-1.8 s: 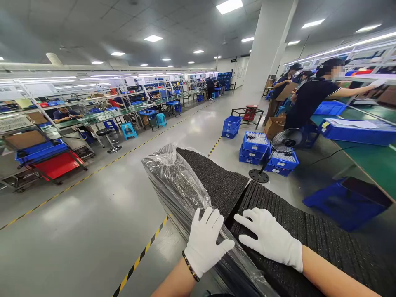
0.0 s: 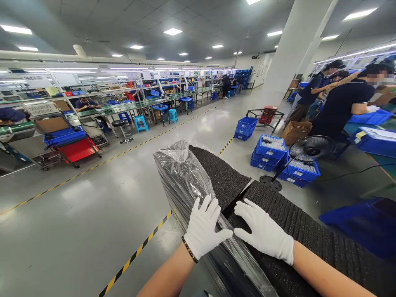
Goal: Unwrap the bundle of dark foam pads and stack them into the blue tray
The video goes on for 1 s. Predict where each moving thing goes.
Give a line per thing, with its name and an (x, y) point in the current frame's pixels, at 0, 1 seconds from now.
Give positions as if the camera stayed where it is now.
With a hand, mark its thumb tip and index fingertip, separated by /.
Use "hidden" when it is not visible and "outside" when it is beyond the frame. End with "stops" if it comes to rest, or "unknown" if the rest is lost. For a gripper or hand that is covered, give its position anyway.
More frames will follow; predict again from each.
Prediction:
left hand: (232, 232)/(221, 207) (221, 229)/(209, 217)
right hand: (234, 227)/(233, 212) (226, 220)/(228, 212)

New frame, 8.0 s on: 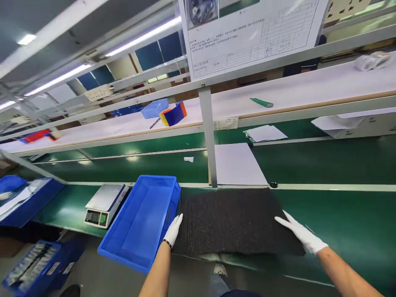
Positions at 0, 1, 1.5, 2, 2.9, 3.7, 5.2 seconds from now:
left hand: (180, 215)/(181, 213) (192, 217)/(181, 209) (190, 217)/(179, 209) stops
right hand: (275, 214)/(273, 208) (278, 216)/(271, 214) (276, 219)/(269, 210) (280, 221)/(284, 207) (263, 221)/(270, 217) (247, 219)/(258, 220) (237, 221)/(246, 216)

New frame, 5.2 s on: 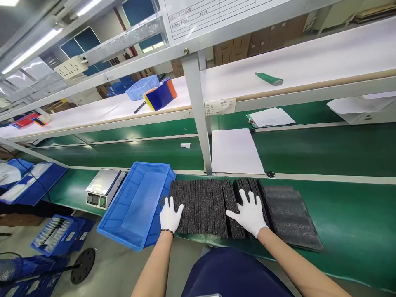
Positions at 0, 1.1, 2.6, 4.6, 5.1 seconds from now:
stack of dark foam pads: (224, 209) (227, 209) (231, 210) (224, 202) (224, 201)
right hand: (226, 210)/(236, 206) (215, 209)/(226, 207) (209, 210)/(219, 203) (213, 214)/(222, 194) (214, 214)/(222, 194)

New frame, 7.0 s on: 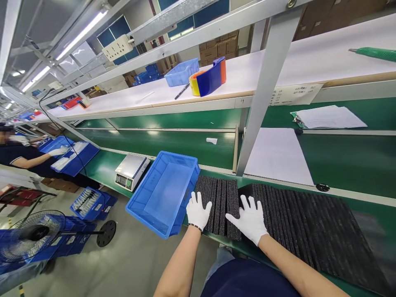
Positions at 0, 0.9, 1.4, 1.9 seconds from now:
left hand: (208, 202)/(198, 192) (214, 205)/(202, 192) (208, 206)/(197, 191) (210, 207)/(207, 198)
right hand: (227, 213)/(239, 210) (215, 213)/(229, 210) (228, 215)/(227, 204) (207, 211)/(221, 208)

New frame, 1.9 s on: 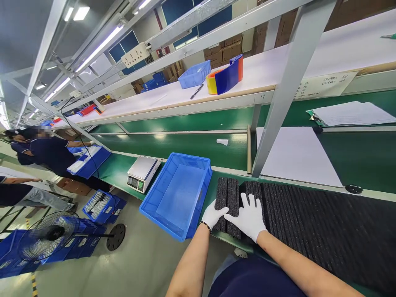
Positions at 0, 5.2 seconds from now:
stack of dark foam pads: (297, 223) (172, 174)
left hand: (228, 209)/(223, 199) (140, 219)/(149, 206)
right hand: (225, 213)/(239, 210) (183, 140)/(185, 150)

